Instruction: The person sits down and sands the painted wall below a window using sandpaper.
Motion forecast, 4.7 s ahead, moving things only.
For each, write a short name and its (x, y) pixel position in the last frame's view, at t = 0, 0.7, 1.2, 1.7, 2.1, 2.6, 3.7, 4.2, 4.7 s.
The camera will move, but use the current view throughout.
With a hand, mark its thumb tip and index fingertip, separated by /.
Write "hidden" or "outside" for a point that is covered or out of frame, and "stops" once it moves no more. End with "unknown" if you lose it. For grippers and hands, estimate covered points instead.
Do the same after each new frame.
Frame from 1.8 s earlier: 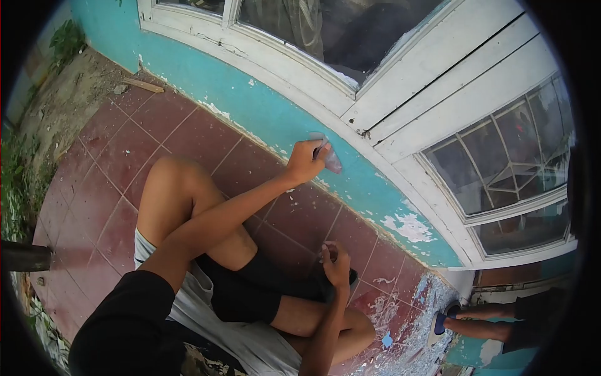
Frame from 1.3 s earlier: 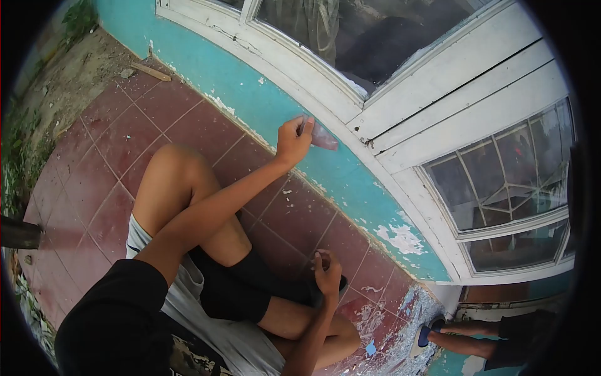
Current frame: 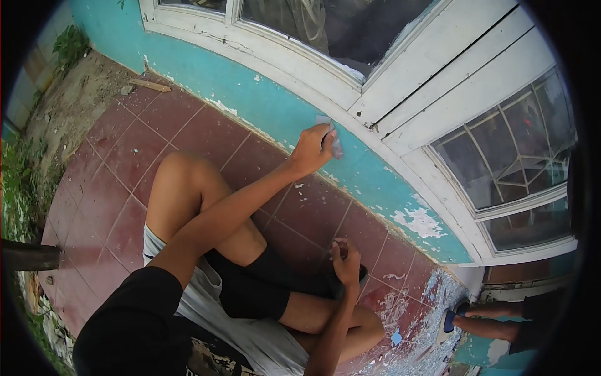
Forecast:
folded gray sandpaper: (332, 138) (333, 150) (334, 151) (335, 155) (335, 147) (332, 151) (322, 159) (334, 149) (330, 154)
left hand: (333, 134)/(327, 138) (337, 153)/(334, 153) (337, 151)/(333, 152) (336, 145)/(331, 147) (338, 145)/(332, 147) (335, 152)/(332, 150) (330, 160)/(326, 158) (337, 156)/(334, 154) (335, 154)/(329, 154)

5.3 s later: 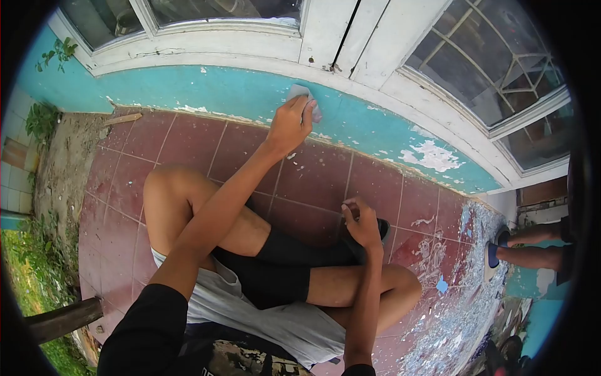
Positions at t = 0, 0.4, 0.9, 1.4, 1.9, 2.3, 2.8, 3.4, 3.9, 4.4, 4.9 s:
folded gray sandpaper: (306, 102) (305, 116) (308, 119) (306, 113) (307, 128) (310, 130) (308, 110) (300, 120) (304, 122) (301, 119) (289, 98)
left hand: (313, 109)/(309, 108) (311, 117)/(308, 115) (312, 115)/(307, 116) (311, 113)/(306, 114) (314, 121)/(308, 120) (313, 124)/(308, 125) (311, 107)/(304, 111) (306, 118)/(301, 120) (307, 118)/(303, 118) (305, 114)/(301, 113) (295, 102)/(290, 105)
right hand: (345, 206)/(347, 203) (344, 209)/(346, 206) (345, 206)/(347, 204) (346, 207)/(348, 205) (345, 207)/(348, 205) (346, 200)/(349, 199) (345, 201)/(353, 199) (354, 198)/(358, 203) (371, 192)/(370, 200) (362, 197)/(364, 203) (352, 200)/(357, 204)

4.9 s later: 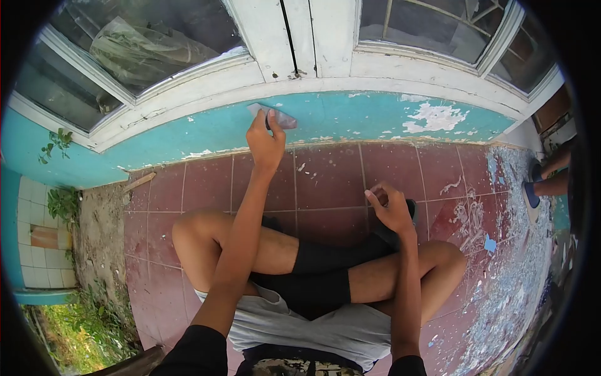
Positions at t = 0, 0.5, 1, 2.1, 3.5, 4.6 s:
folded gray sandpaper: (274, 117) (286, 121) (292, 126) (283, 107) (325, 146) (352, 200)
left hand: (280, 118)/(278, 122) (286, 117)/(283, 121) (286, 113)/(285, 122) (283, 103)/(281, 115) (322, 136)/(323, 140) (354, 199)/(351, 197)

